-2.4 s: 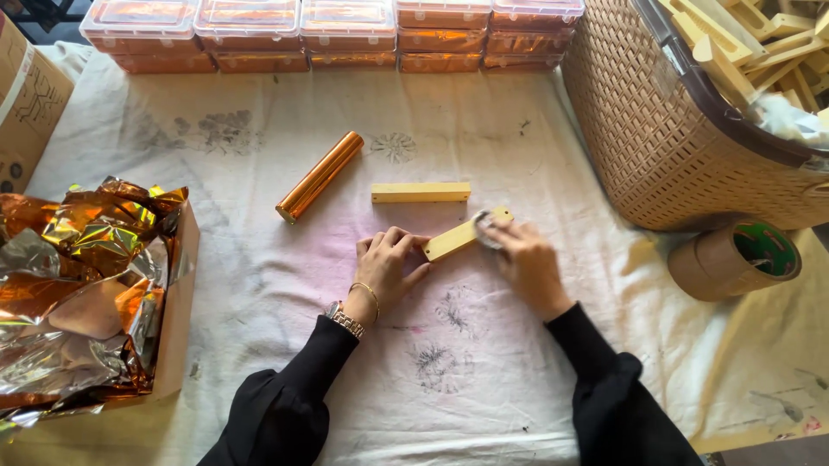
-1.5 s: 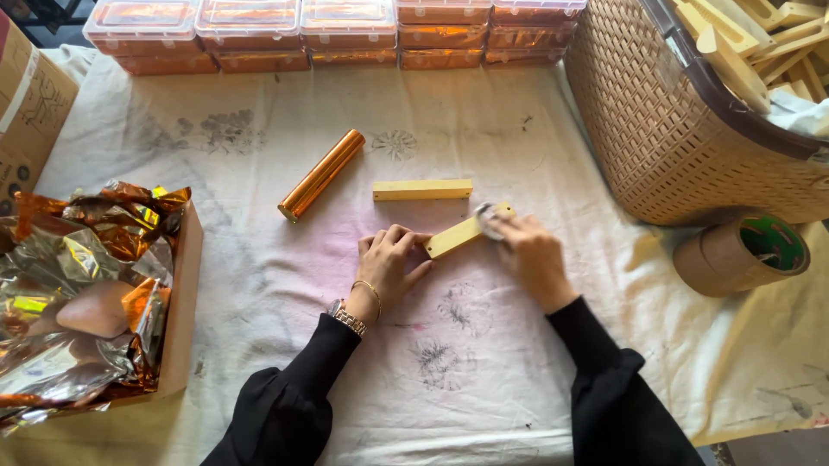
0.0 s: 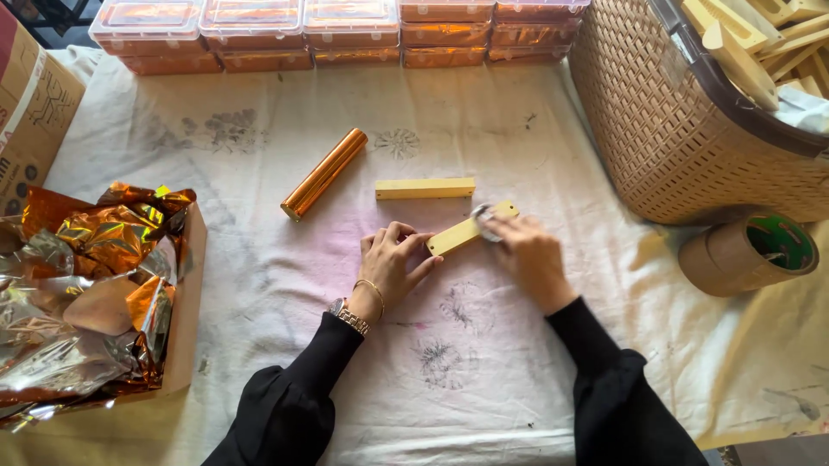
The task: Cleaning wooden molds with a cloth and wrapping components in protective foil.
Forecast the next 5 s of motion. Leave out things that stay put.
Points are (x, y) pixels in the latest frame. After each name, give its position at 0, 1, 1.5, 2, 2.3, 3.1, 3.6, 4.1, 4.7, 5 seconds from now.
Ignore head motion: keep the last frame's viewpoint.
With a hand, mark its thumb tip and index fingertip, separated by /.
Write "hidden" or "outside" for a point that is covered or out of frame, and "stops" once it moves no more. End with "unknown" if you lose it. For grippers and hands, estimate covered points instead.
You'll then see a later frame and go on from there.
small white cleaning cloth: (486, 223) (494, 215) (506, 211) (497, 214) (435, 245) (500, 213) (495, 214) (501, 212) (473, 223) (482, 218)
left hand: (439, 260)/(428, 237) (439, 259)/(428, 236) (430, 254)/(426, 228) (425, 258)/(423, 225) (430, 257)/(427, 220) (425, 261)/(418, 210) (428, 259)/(424, 221) stops
right hand: (491, 239)/(485, 219) (496, 239)/(485, 215) (507, 233)/(497, 210) (499, 235)/(489, 213) (459, 261)/(438, 241) (506, 237)/(498, 215) (501, 241)/(489, 217) (507, 237)/(499, 215) (496, 246)/(478, 223) (501, 240)/(481, 216)

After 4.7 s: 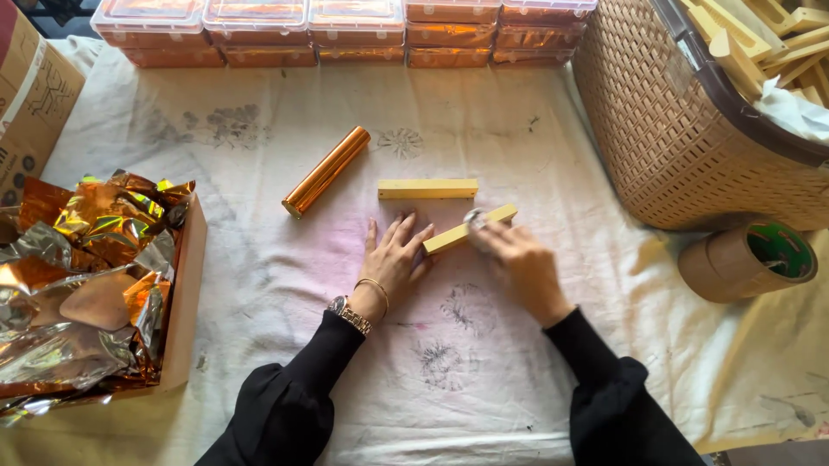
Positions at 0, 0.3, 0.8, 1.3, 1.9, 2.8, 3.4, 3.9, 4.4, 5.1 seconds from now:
small white cleaning cloth: (475, 224) (484, 219) (451, 236) (448, 238) (467, 243) (449, 242) (442, 246) (440, 228) (441, 231) (455, 231)
right hand: (497, 247)/(480, 224) (502, 242)/(484, 217) (471, 259)/(451, 238) (474, 262)/(448, 238) (472, 257)/(463, 239) (451, 245)/(450, 233) (445, 249)/(443, 235) (457, 243)/(446, 223) (453, 245)/(439, 224) (459, 241)/(455, 231)

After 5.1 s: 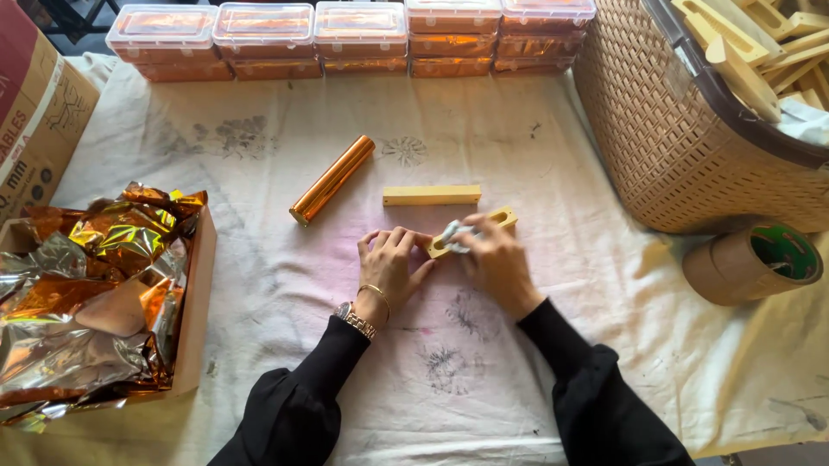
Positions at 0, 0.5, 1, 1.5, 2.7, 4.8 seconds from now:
small white cleaning cloth: (457, 237) (448, 243) (439, 236) (439, 238) (485, 210) (481, 210)
left hand: (433, 263)/(426, 241) (432, 262)/(423, 242) (431, 261)/(423, 242) (431, 261)/(423, 244) (423, 253)/(423, 240) (555, 401)/(556, 379)
right hand: (461, 247)/(457, 237) (453, 251)/(448, 240) (454, 254)/(437, 235) (452, 260)/(439, 242) (490, 233)/(479, 214) (496, 237)/(484, 216)

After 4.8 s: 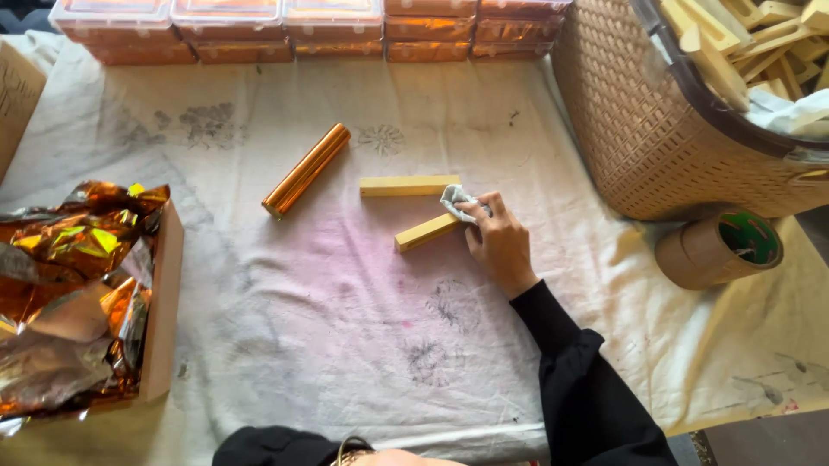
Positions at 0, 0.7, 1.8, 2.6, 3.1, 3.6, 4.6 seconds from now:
small white cleaning cloth: (457, 203) (445, 217) (402, 248) (470, 204) (469, 202) (476, 199) (476, 214)
left hand: (531, 389)/(532, 368) (407, 247)/(399, 236) (404, 265)/(389, 222) (413, 258)/(400, 236) (398, 256)/(389, 219) (394, 247)/(393, 219) (411, 267)/(403, 221)
right hand: (472, 230)/(460, 209) (456, 242)/(447, 221) (429, 254)/(417, 249) (475, 228)/(466, 214) (472, 229)/(462, 215) (474, 224)/(467, 208) (480, 229)/(475, 222)

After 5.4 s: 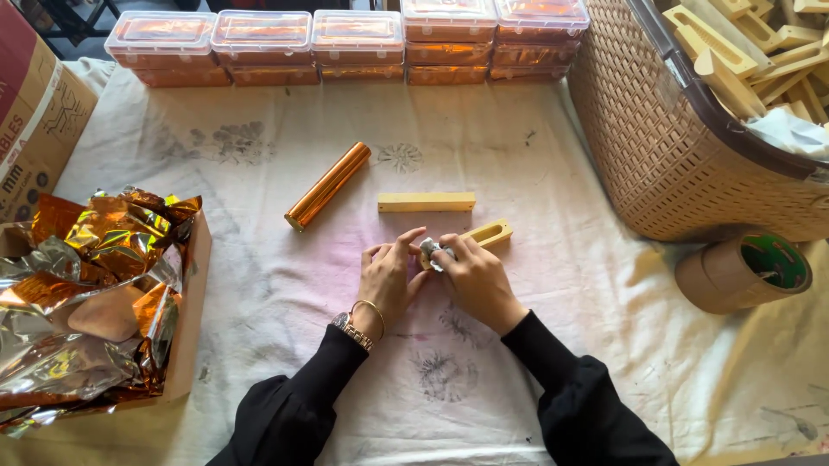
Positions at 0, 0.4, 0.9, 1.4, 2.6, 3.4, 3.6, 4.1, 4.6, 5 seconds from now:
small white cleaning cloth: (435, 254) (481, 237) (507, 210) (487, 225) (430, 262) (485, 233) (424, 263) (439, 258) (445, 257) (480, 236)
slotted wooden mold: (468, 242) (464, 246) (510, 208) (517, 212) (550, 226) stops
slotted wooden mold: (426, 202) (426, 202) (426, 202) (426, 205) (462, 244) (461, 251) (469, 249) (466, 246) stops
left hand: (428, 275)/(421, 226) (436, 271)/(409, 219) (410, 251)/(387, 199) (414, 252)/(388, 207) (427, 279)/(421, 239) (428, 277)/(427, 232) (422, 277)/(426, 233) (427, 276)/(425, 233) stops
right hand: (447, 262)/(441, 249) (485, 252)/(488, 238) (506, 228)/(512, 216) (491, 241)/(491, 228) (449, 271)/(434, 255) (481, 243)/(478, 231) (443, 272)/(436, 259) (453, 265)/(446, 254) (459, 262)/(444, 252) (485, 245)/(472, 240)

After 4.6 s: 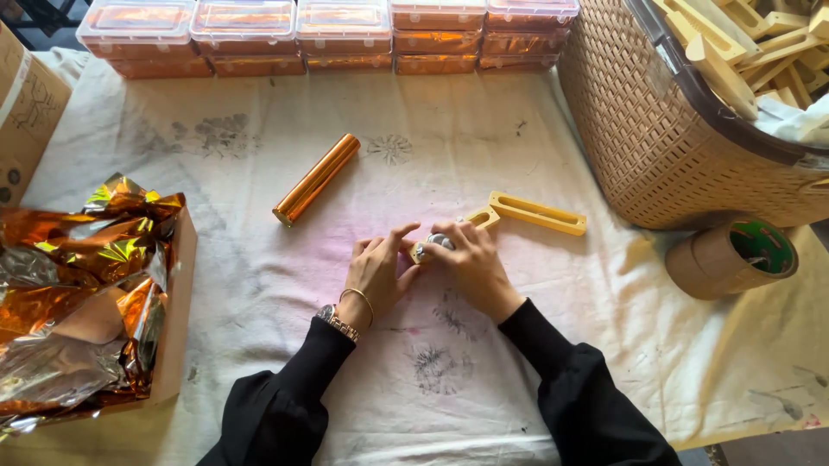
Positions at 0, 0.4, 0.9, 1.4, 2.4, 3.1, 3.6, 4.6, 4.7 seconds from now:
small white cleaning cloth: (434, 246) (469, 225) (477, 219) (423, 250) (428, 240) (477, 213) (474, 213) (479, 210) (484, 207)
left hand: (418, 267)/(414, 220) (419, 266)/(414, 219) (420, 266)/(414, 216) (413, 265)/(410, 215) (412, 253)/(402, 232) (409, 256)/(403, 225) (411, 256)/(407, 223) stops
right hand: (449, 251)/(433, 241) (474, 234)/(461, 228) (476, 230)/(470, 220) (440, 253)/(421, 241) (448, 245)/(433, 232) (479, 225)/(467, 214) (480, 223)/(467, 211) (481, 221)/(466, 210) (487, 221)/(473, 207)

